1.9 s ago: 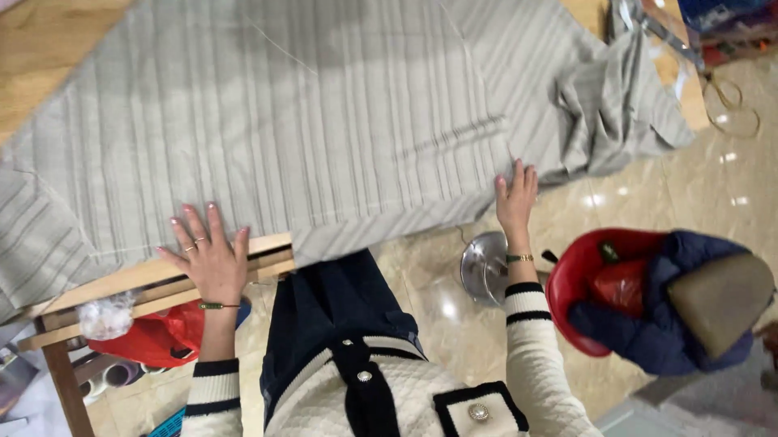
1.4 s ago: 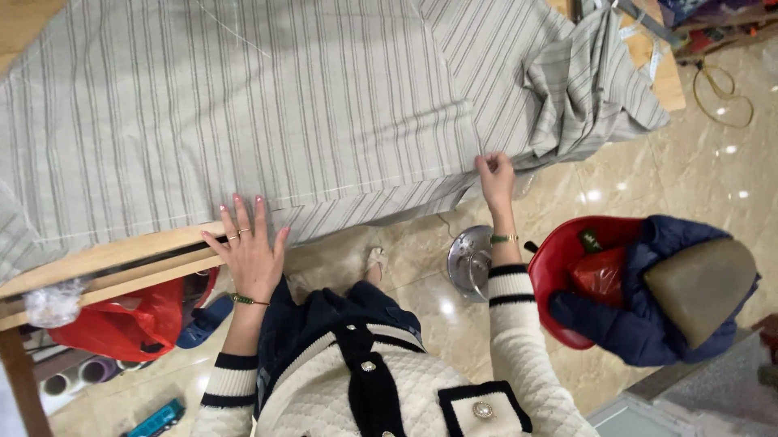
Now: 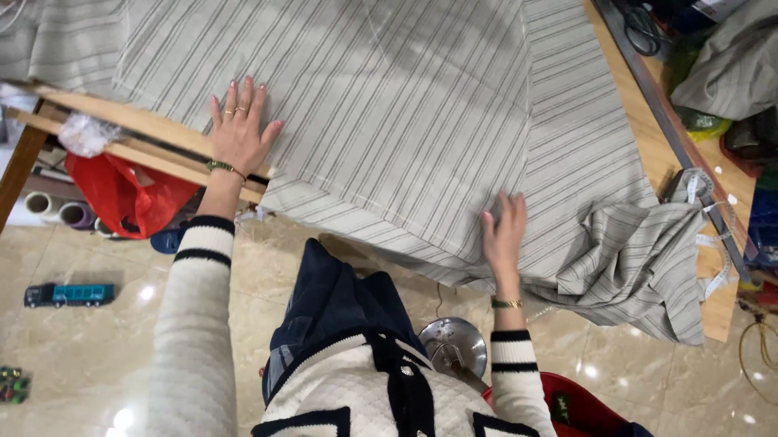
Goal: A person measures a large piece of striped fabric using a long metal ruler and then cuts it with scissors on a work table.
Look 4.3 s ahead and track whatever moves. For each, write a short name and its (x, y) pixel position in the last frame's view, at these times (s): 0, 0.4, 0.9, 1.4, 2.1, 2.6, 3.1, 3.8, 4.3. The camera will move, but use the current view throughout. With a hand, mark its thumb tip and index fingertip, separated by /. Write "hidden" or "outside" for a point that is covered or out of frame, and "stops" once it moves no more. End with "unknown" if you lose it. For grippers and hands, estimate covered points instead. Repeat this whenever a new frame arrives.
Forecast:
large grey striped fabric: (401, 97) (401, 97) (401, 97) (401, 97) (408, 84) (418, 91) (420, 96) (457, 90) (457, 90)
left hand: (281, 123)/(262, 85) (324, 119)/(313, 78) (471, 257)/(489, 221) (471, 111)/(466, 78) (599, 125)/(602, 82) (625, 105)/(619, 65) (538, 170)/(536, 140) (427, 138)/(407, 110) (265, 101)/(232, 80)
right hand: (486, 212)/(501, 192) (492, 198)/(510, 182) (542, 203)/(556, 189) (595, 179)/(610, 164) (616, 198)/(640, 186) (643, 170)/(667, 154) (627, 226)/(626, 201) (520, 206)/(526, 183) (403, 178)/(406, 151)

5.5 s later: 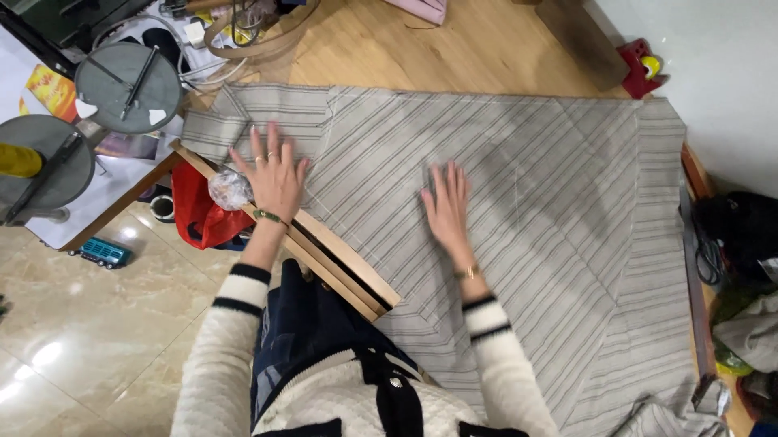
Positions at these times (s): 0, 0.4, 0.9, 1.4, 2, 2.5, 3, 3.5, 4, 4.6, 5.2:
left hand: (307, 157)/(288, 140) (301, 118)/(299, 96) (297, 114)/(294, 89) (296, 113)/(297, 92) (370, 188)/(365, 156) (424, 226)/(420, 194) (449, 248)/(444, 214) (448, 245)/(442, 213) (444, 250)/(444, 220) (489, 393)/(506, 361) outside/(584, 420)
right hand: (422, 191)/(432, 165) (336, 139)/(341, 108) (287, 213)/(280, 173) (289, 232)/(288, 211) (501, 258)/(518, 245) (545, 264)/(561, 251) (592, 191)/(604, 179) (629, 205)/(638, 199) (590, 407)/(613, 404) outside outside

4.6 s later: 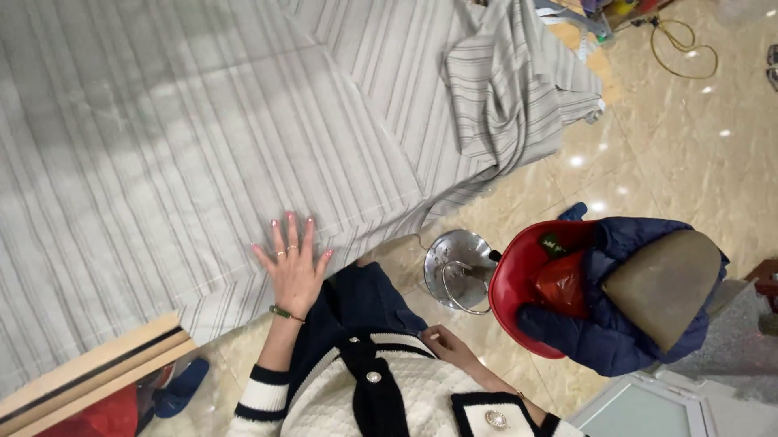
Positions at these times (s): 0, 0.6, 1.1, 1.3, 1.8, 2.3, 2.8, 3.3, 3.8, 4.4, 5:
left hand: (331, 252)/(309, 218) (431, 187)/(415, 155) (355, 61)/(377, 47) (419, 57)/(423, 52) (508, 77)/(489, 54) (487, 88)/(473, 77) (503, 89)/(491, 76) (487, 96)/(470, 89) (481, 99)/(448, 86) (489, 51)/(492, 50) outside
right hand: (424, 337)/(423, 341) (517, 115)/(515, 113) outside outside (408, 11)/outside outside outside outside outside (371, 21)/(357, 3) outside

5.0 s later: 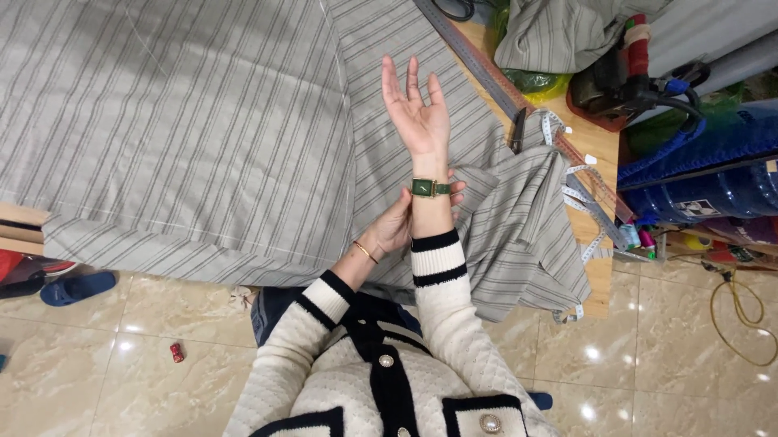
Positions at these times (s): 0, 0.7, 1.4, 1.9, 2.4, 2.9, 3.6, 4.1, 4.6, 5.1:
left hand: (410, 75)/(397, 57) (411, 175)/(424, 168) (447, 186)/(411, 172) (398, 174)/(439, 174) (359, 172)/(409, 177) (370, 212)/(389, 199) (381, 238)/(386, 213) (370, 236)/(375, 213) (369, 240)/(372, 215) (366, 245)/(369, 220)
right hand: (400, 67)/(392, 50) (392, 87)/(398, 68) (376, 94)/(378, 74) (383, 79)/(389, 63) (361, 70)/(366, 52) (278, 146)/(268, 130) (250, 214)/(238, 195) (237, 229)/(229, 201) (232, 234)/(215, 203) (227, 235)/(210, 205)

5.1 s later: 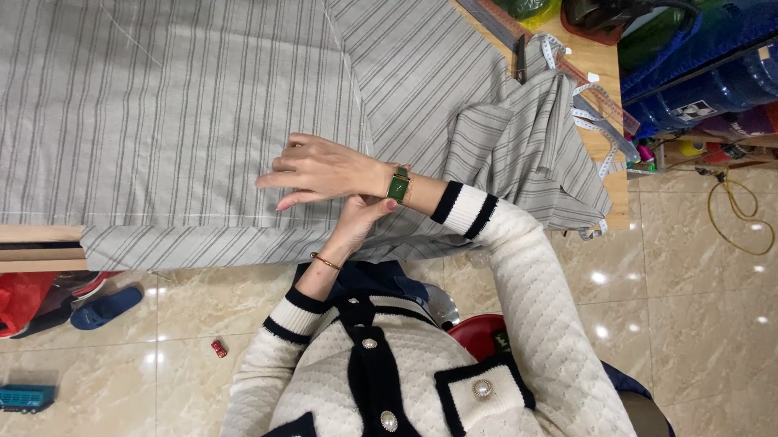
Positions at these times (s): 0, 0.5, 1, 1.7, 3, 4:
white tailor's chalk: (593, 76) (593, 76) (593, 76) hidden hidden (587, 112)
white measuring tape: (585, 118) (585, 118) (585, 118) (585, 118) (588, 46) (578, 110)
left hand: (409, 196)/(405, 173) (409, 196)/(404, 169) (430, 186)/(423, 166) (442, 201)/(437, 183) (478, 210)/(479, 192) (575, 255)/(568, 281)
right hand: (277, 210)/(254, 184) (279, 207)/(256, 181) (331, 179)/(316, 153) (587, 74)/(600, 75) (600, 40)/(593, 48) (600, 110)/(603, 109)

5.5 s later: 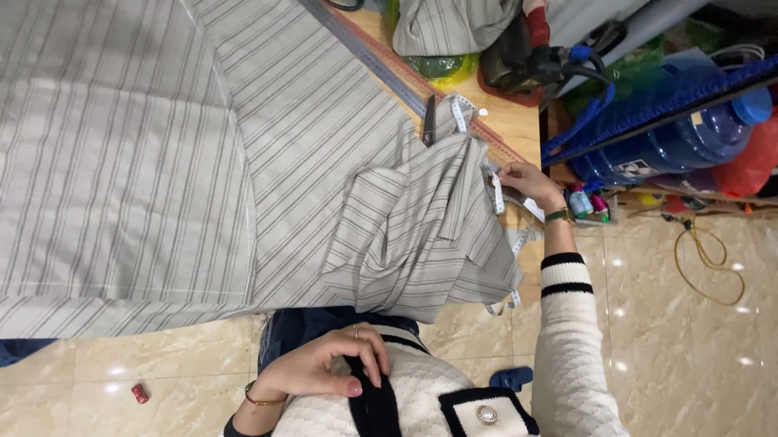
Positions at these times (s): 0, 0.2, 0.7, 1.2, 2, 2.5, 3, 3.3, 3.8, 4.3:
long metal ruler: (371, 63) (373, 54) (433, 52) outside (113, 166) (112, 215) (130, 235) (106, 245) (86, 253) (88, 254)
white tailor's chalk: hidden (502, 166) (545, 120) (621, 129) (357, 197) (304, 235) (306, 247) (302, 253) (298, 261) (279, 265)
white measuring tape: (497, 192) (477, 181) stops
left hand: (366, 391)/(377, 386) (367, 388)/(378, 378) (366, 374)/(375, 364) (325, 269)/(335, 263) outside outside (42, 284)/(31, 276) (72, 294)/(41, 278) (130, 281)/(106, 265) (262, 274)/(271, 263)
right hand: (496, 177)/(498, 182) (504, 158)/(513, 169) (550, 116)/(549, 119) (623, 130)/(615, 130) (361, 194)/(362, 196) (306, 234)/(308, 233) (301, 244)/(310, 241) (297, 252)/(304, 249) (294, 260)/(303, 256) (273, 270)/(272, 266)

